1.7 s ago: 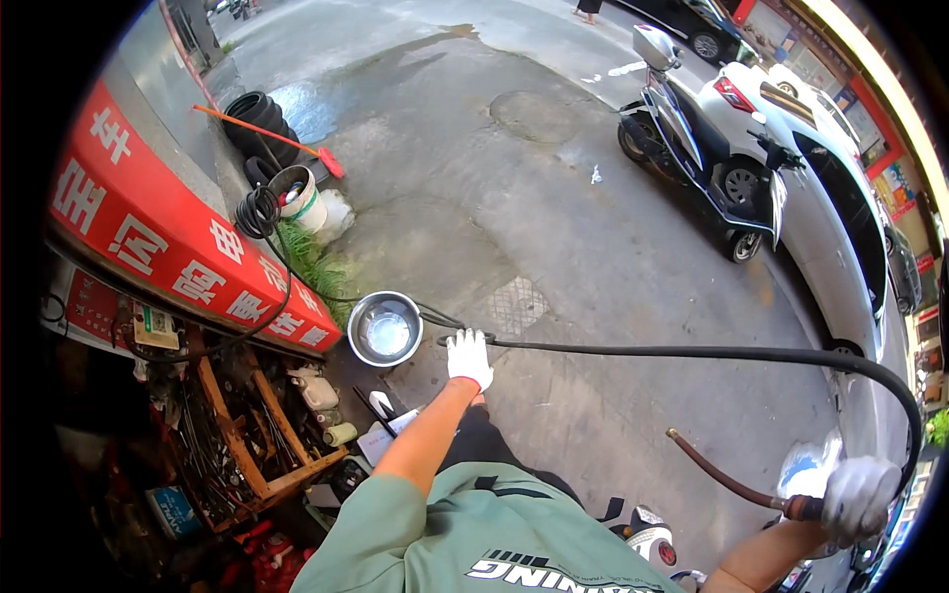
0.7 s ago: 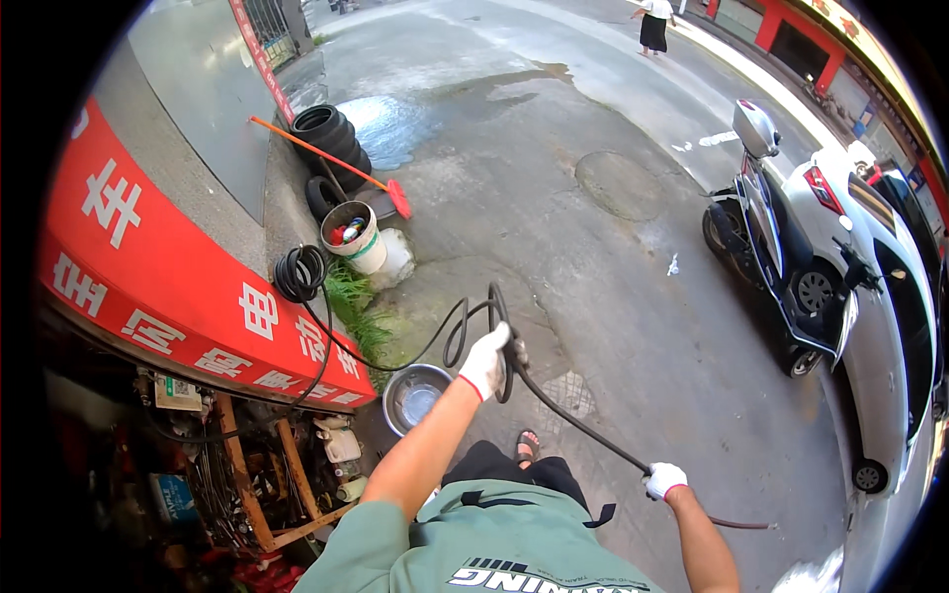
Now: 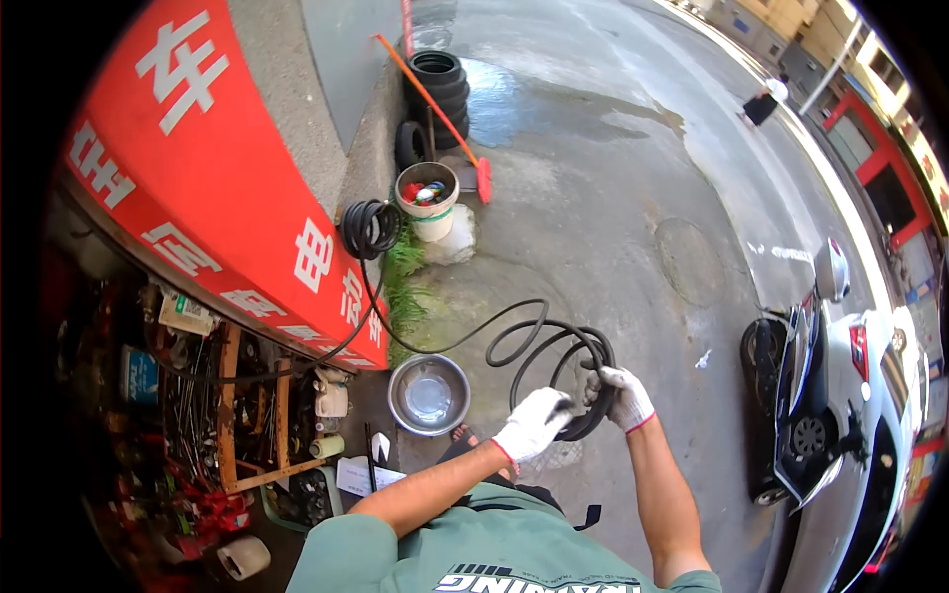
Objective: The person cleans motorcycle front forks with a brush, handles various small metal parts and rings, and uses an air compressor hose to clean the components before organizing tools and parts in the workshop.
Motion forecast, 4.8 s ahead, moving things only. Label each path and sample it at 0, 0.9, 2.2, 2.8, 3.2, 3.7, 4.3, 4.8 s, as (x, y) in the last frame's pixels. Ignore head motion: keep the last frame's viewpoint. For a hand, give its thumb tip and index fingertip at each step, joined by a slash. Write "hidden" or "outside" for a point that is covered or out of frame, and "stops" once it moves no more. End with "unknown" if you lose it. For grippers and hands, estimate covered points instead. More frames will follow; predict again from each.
black air compressor hose: (578, 348) (441, 252) (365, 242) stops
left hand: (568, 415)/(569, 403) (428, 344)/(419, 333) (478, 513)/(480, 513) (482, 541)/(480, 537) (505, 543)/(503, 540) (521, 536)/(519, 532) (443, 569)/(443, 565) outside
right hand: (606, 370)/(588, 365) (442, 203)/(432, 209) (394, 212)/(394, 210) (323, 331)/(320, 330) (142, 316)/(127, 297) (122, 293)/(126, 276) (133, 256)/(138, 263) (147, 240)/(146, 235)

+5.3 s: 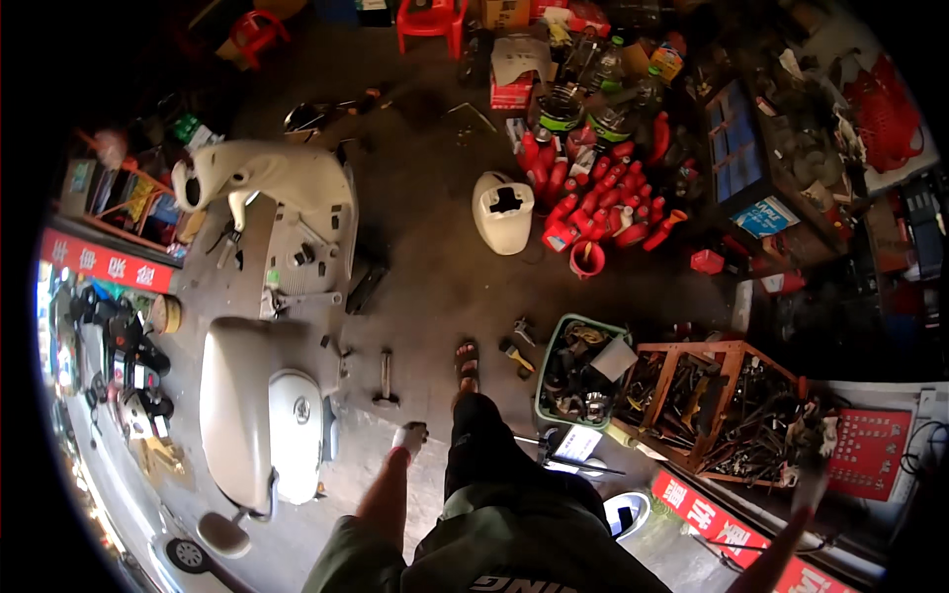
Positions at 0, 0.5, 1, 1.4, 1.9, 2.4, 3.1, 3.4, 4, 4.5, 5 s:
left hand: (417, 429)/(421, 428) (392, 320)/(399, 319) (411, 288)/(415, 292) (459, 206)/(460, 210) (517, 159)/(516, 163) (583, 190)/(580, 197) (786, 213)/(782, 219) (760, 178)/(756, 184) (688, 191)/(685, 200) (635, 127)/(639, 137) (549, 111)/(555, 120)
right hand: (800, 463)/(804, 451) (605, 457)/(600, 468) (616, 354)/(613, 355) (657, 292)/(653, 294) (616, 356)/(613, 358) (724, 307)/(720, 305) unknown

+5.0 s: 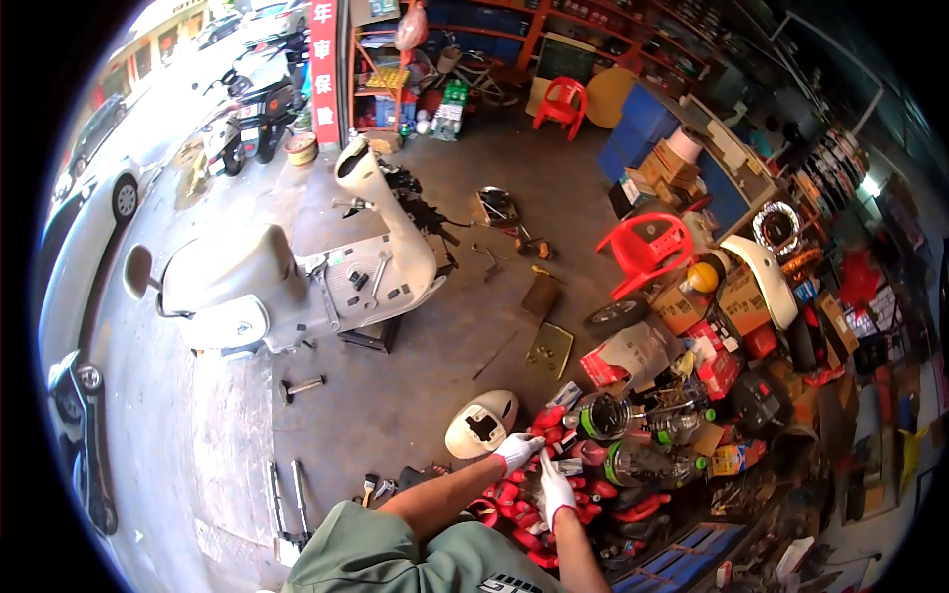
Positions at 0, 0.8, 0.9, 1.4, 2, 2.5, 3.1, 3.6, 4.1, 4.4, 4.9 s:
left hand: (543, 437)/(543, 445) (518, 444)/(514, 449) (523, 451)/(518, 457) (532, 462)/(523, 462) (540, 491)/(533, 495) (491, 439)/(492, 443) (537, 476)/(530, 478) (540, 489)/(531, 491) (535, 473)/(530, 471) (492, 445)/(484, 437) (528, 477)/(523, 477)
right hand: (550, 460)/(540, 463) (542, 465)/(521, 458) (548, 469)/(528, 464) (548, 469)/(531, 466) (565, 476)/(545, 470) (561, 476)/(542, 470) (561, 474)/(542, 471) (563, 476)/(544, 474) (550, 476)/(540, 460) (510, 487)/(504, 462) (534, 492)/(528, 469)

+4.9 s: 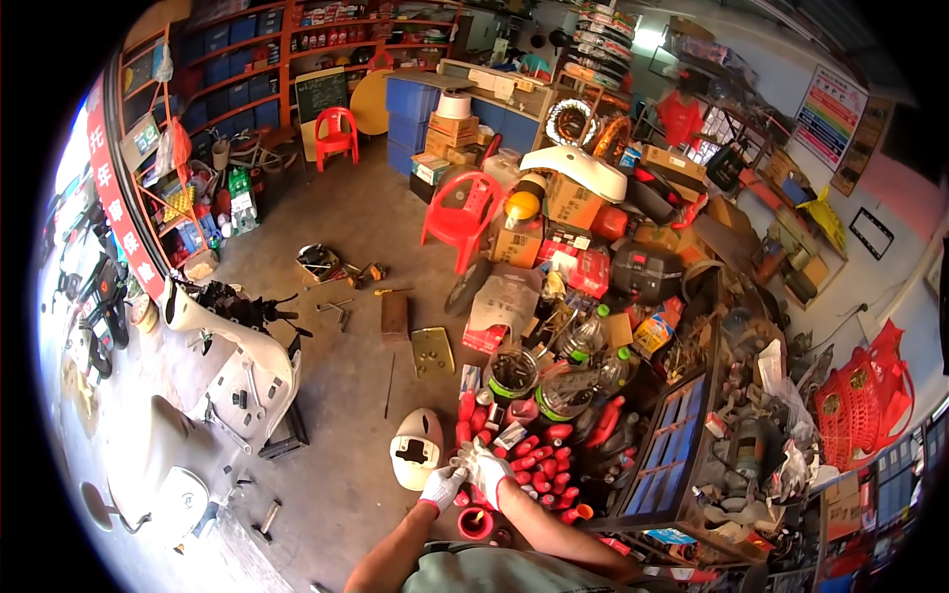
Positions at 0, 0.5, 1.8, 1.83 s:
left hand: (453, 469)/(453, 471) (436, 449)/(434, 445) (434, 459)/(436, 455) (432, 462)/(432, 457)
right hand: (469, 478)/(451, 462) (453, 457)/(444, 456) (456, 465)/(465, 461) (460, 464)/(469, 460)

